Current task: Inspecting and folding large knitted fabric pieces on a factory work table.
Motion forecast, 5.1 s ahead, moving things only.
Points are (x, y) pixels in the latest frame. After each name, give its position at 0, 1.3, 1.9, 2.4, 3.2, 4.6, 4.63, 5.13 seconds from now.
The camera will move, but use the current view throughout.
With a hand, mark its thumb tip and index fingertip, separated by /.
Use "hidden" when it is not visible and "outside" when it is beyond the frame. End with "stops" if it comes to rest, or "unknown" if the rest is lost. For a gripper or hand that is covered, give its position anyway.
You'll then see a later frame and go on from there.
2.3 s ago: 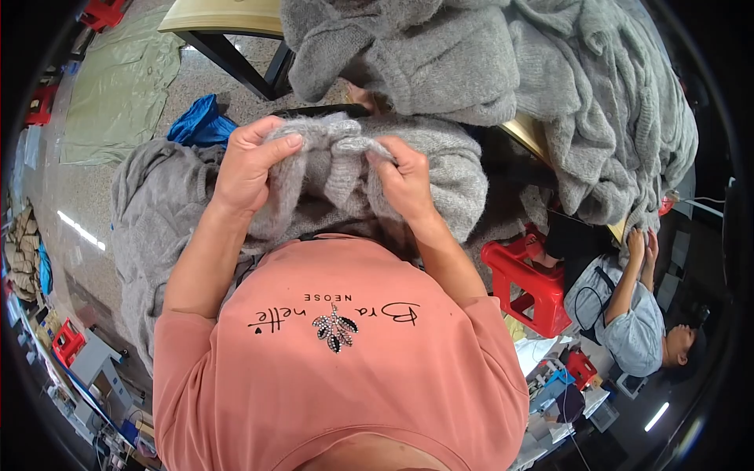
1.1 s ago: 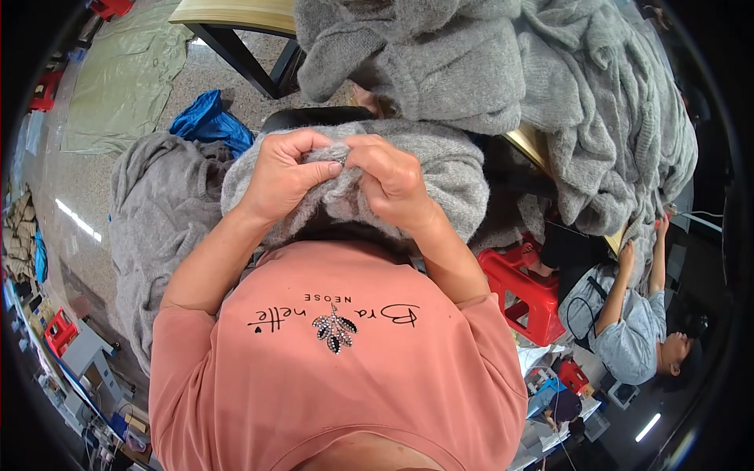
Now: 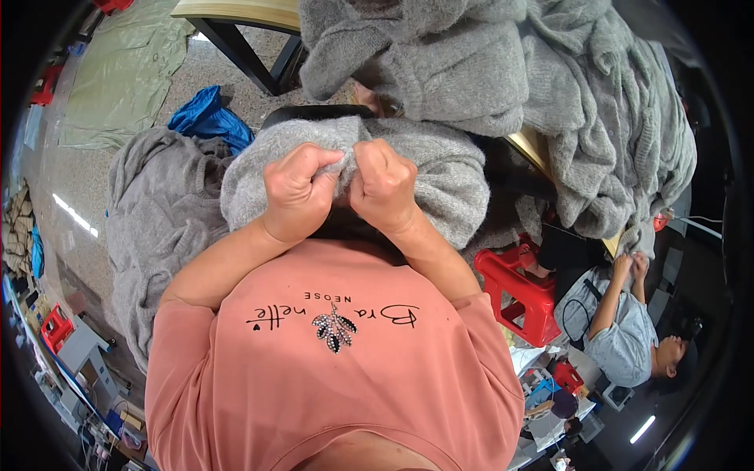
left hand: (328, 166)/(337, 157) (332, 175)/(337, 160) (331, 173)/(335, 170) (322, 146)/(332, 135) (293, 130)/(297, 124) (326, 173)/(337, 167) (327, 172)/(337, 167) (328, 161)/(332, 153)
right hand: (364, 166)/(357, 155) (372, 162)/(368, 149) (347, 173)/(348, 171) (360, 187)/(370, 170) (417, 181)/(415, 161) (364, 179)/(351, 166) (365, 180)/(351, 166) (366, 174)/(354, 158)

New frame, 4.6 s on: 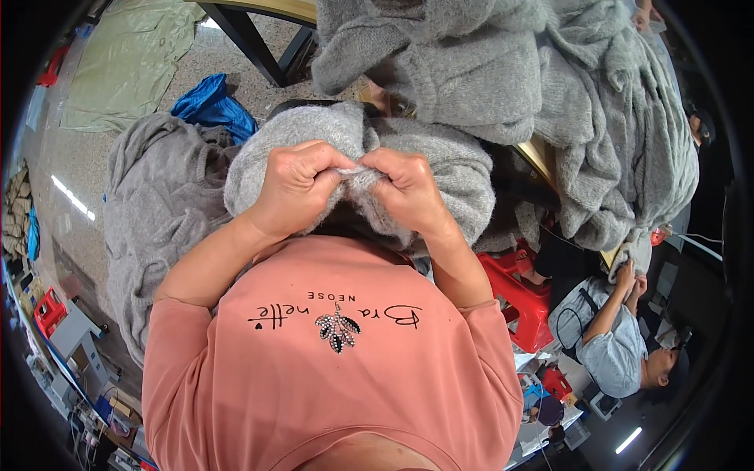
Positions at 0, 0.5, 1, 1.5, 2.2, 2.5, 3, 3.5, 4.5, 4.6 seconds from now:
left hand: (337, 171)/(349, 167) (339, 160)/(344, 152) (334, 154)/(330, 153) (338, 169)/(338, 163) (332, 138)/(337, 129) (327, 145)/(336, 138) (341, 153)/(345, 147) (354, 181)/(356, 174) (342, 170)/(343, 167) (342, 169)/(344, 167)
right hand: (375, 181)/(362, 167) (377, 175)/(366, 159) (410, 149)/(406, 132) (355, 174)/(350, 163) (363, 187)/(377, 184) (396, 167)/(395, 162) (404, 202)/(393, 194) (378, 182)/(371, 171) (373, 187)/(360, 167) (373, 187)/(361, 167)

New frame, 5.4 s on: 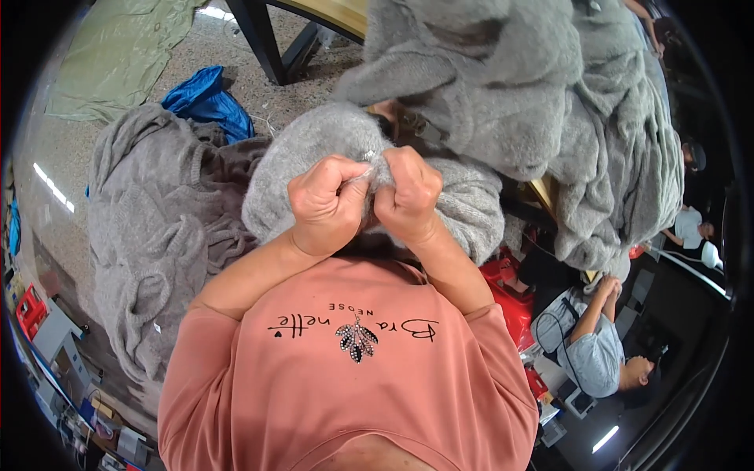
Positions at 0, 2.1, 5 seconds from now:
grey knitted cardigan: (365, 177) (140, 290) (153, 251)
left hand: (362, 169)/(360, 169) (141, 269)/(135, 267) unknown
right hand: (394, 185)/(383, 162) (380, 206)/(383, 200) (532, 228)/(526, 212)

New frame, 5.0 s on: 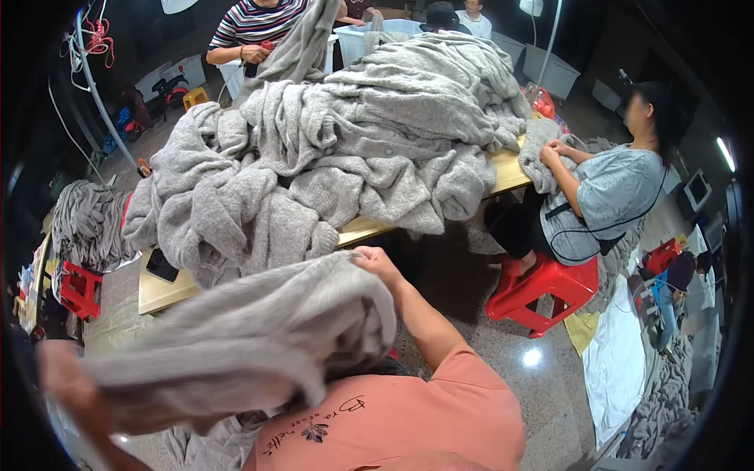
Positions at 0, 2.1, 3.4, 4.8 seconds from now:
grey knitted cardigan: (253, 341) hidden (285, 335) (263, 343)

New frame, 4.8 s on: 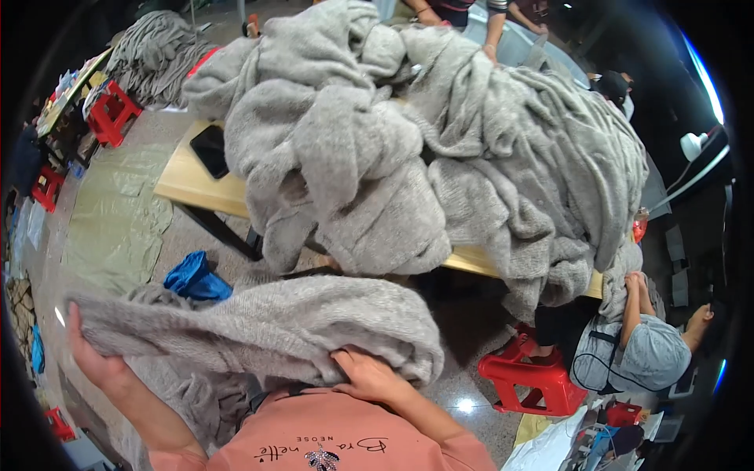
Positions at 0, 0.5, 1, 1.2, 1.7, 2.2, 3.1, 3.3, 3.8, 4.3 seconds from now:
grey knitted cardigan: (300, 330) (338, 325) (338, 323) (341, 327) (306, 312) (280, 369) (314, 343) stops
left hand: (74, 305)/(78, 290) (239, 325)/(236, 319) (292, 337)/(291, 335) (303, 342)/(303, 342) (99, 295)/(102, 284) (67, 315)/(63, 296) (325, 334)/(328, 338) (327, 341)/(332, 342) (323, 346)/(325, 343) (310, 352)/(317, 345)
right hand: (337, 388)/(335, 358) (318, 346)/(317, 341) (317, 368)/(306, 361) (316, 372)/(301, 362) (416, 303)/(412, 295) (464, 326)/(469, 315) (335, 398)/(326, 397) (340, 358)/(338, 352) (340, 348)/(334, 343) (334, 352)/(328, 340)

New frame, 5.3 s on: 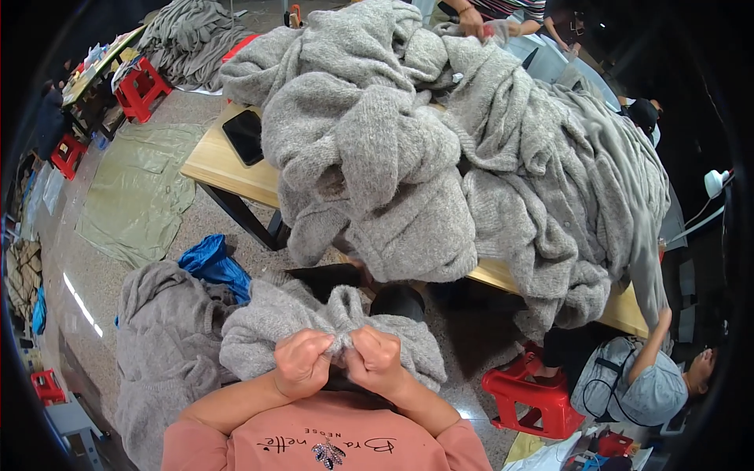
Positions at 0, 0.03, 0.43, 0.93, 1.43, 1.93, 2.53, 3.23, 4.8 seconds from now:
grey knitted cardigan: (332, 332) (331, 333) (334, 337) (309, 336) (291, 333) (308, 338) (322, 333) stops
left hand: (330, 344)/(331, 340) (330, 343)/(331, 339) (343, 339)/(346, 333) (352, 352)/(351, 349) (350, 332)/(346, 333) (310, 300)/(310, 297) (322, 320)/(322, 316) (335, 336)/(338, 338) (317, 338)/(320, 331)
right hand: (351, 346)/(353, 344) (351, 347)/(353, 344) (378, 338)/(373, 328) (352, 344)/(353, 346) (353, 331)/(361, 327) (345, 360)/(352, 345) (345, 347)/(346, 331) (348, 347)/(345, 340) (352, 335)/(350, 324)

